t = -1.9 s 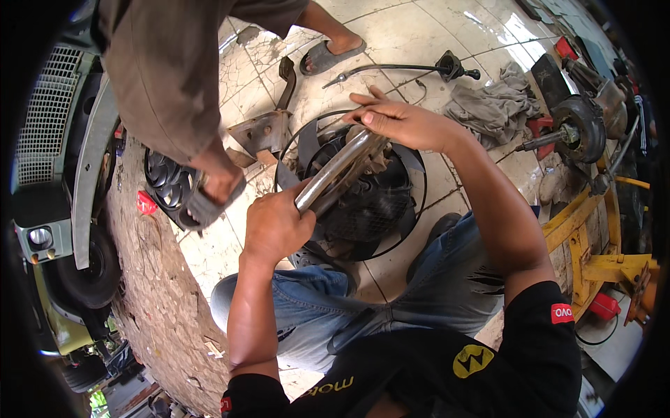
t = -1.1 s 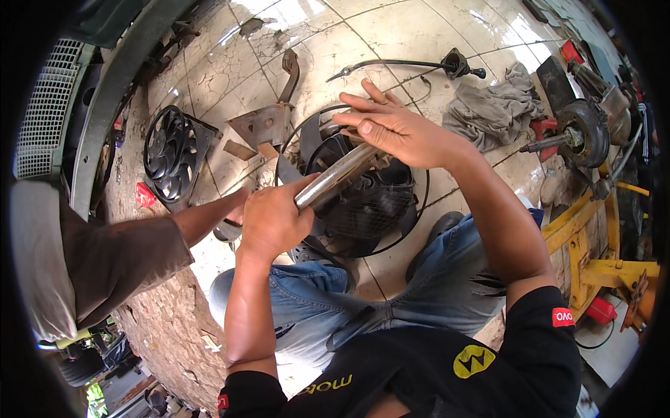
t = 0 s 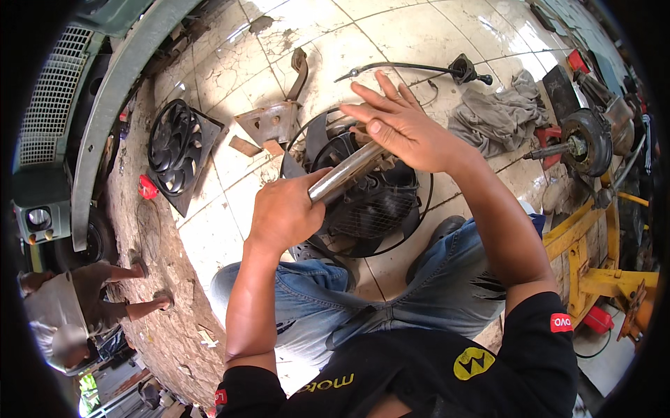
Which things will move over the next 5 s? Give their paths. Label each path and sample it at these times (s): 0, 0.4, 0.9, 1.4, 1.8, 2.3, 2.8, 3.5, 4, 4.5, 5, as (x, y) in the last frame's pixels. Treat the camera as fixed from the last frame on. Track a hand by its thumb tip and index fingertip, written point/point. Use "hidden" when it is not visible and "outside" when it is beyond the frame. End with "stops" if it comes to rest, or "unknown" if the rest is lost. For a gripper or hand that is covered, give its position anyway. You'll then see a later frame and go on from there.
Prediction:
round metal brake backing plate: (351, 175) (357, 169) (347, 176) (341, 171) (352, 164) (339, 174) (349, 166) (344, 167) (338, 166) (319, 177) (338, 165)
piece of brown sandpaper: (361, 134) (360, 135) (341, 138) (335, 132) hidden hidden hidden hidden hidden (321, 138) hidden
left hand: (314, 204)/(327, 171) (326, 200)/(338, 169) (325, 198)/(332, 168) (322, 194)/(324, 169) (325, 196)/(328, 168) (320, 195)/(323, 169) (323, 195)/(324, 168) (318, 194)/(319, 172) (303, 196)/(301, 180) (299, 199)/(294, 188) (307, 197)/(305, 184)
right hand: (367, 130)/(346, 108) (359, 137)/(343, 110) (344, 153)/(331, 105) (351, 122)/(335, 96) (359, 106)/(341, 98) (334, 136)/(321, 119) (357, 101)/(345, 102) (351, 100)/(335, 93) (367, 82)/(354, 89) (333, 127)/(323, 98) (370, 82)/(359, 72)

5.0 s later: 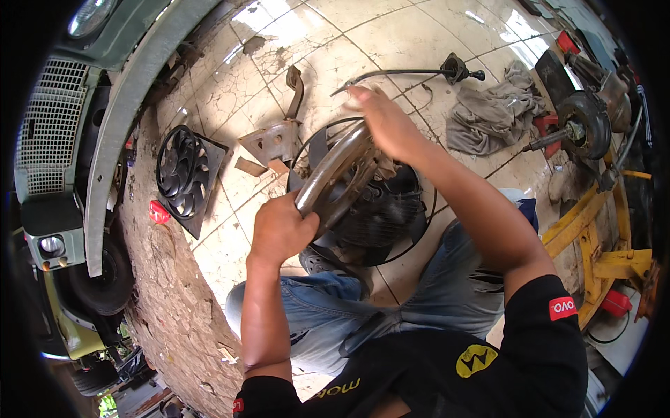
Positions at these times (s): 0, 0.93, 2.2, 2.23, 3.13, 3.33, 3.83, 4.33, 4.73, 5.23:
round metal brake backing plate: (338, 180) (333, 197) (336, 190) (333, 193) (335, 185) (329, 183) (325, 185) (326, 183) (330, 184) (323, 187)
piece of brown sandpaper: hidden hidden (351, 103) (347, 110) (342, 94) (331, 125) (327, 130) (329, 120) (348, 94) (325, 105)
left hand: (311, 213)/(309, 200) (332, 218)/(323, 208) (333, 219)/(315, 212) (333, 219)/(316, 214) (326, 211)/(313, 207) (317, 214)/(308, 213) (320, 219)/(311, 216) (321, 217)/(310, 213) (315, 214)/(306, 205) (316, 216)/(308, 207)
right hand: (357, 97)/(348, 87) (324, 89)/(327, 71) (327, 129)/(334, 109) (324, 138)/(331, 115) (346, 96)/(331, 98) (342, 116)/(335, 108) (319, 151)/(317, 126) (311, 172)/(321, 121) (317, 142)/(329, 102) (315, 152)/(316, 117)

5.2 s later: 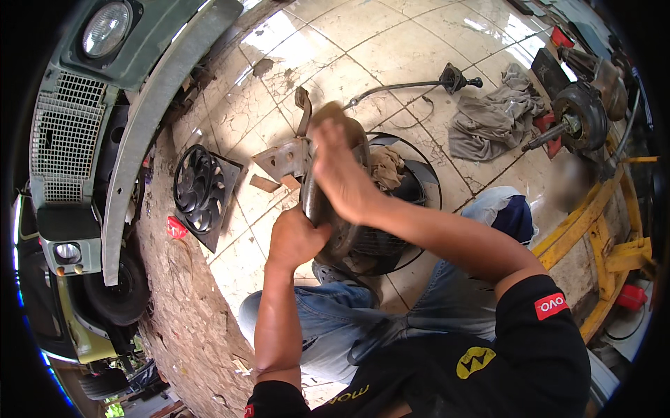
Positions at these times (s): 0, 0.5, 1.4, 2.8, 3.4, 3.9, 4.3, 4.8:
round metal brake backing plate: (330, 195) (339, 188) (341, 190) (345, 186) (335, 186) (327, 186) (328, 180) (331, 180)
piece of brown sandpaper: (328, 119) (355, 107) (338, 138) (356, 139) (381, 164) (342, 223) (361, 222) (352, 222)
left hand: (324, 222)/(317, 215) (327, 225)/(318, 217) (337, 228)/(331, 211) (343, 227)/(336, 206) (321, 207)/(313, 191) (303, 165)/(302, 189) (300, 158)/(305, 170) (301, 157)/(310, 171)
right hand: (320, 161)/(321, 130) (339, 134)/(335, 117) (349, 165)/(334, 141) (344, 152)/(346, 140) (384, 153)/(372, 151) (335, 256)/(341, 221) (345, 265)/(351, 218) (350, 271)/(341, 224)

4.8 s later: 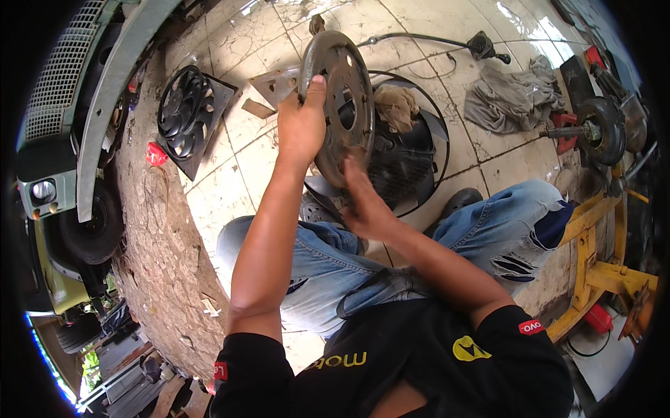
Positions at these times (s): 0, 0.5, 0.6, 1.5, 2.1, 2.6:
round metal brake backing plate: (339, 109) (335, 113) (335, 111) (328, 116) (332, 117) (338, 117)
left hand: (312, 78)/(316, 97) (315, 79)/(315, 96) (317, 76)/(316, 95) (308, 93)/(310, 110) (311, 96)/(313, 113) (328, 97)/(324, 109)
right hand: (342, 214)/(341, 160) (356, 197)/(357, 157) (359, 191)/(359, 159) (363, 193)/(348, 149) (367, 198)/(354, 157) (364, 201)/(356, 160)

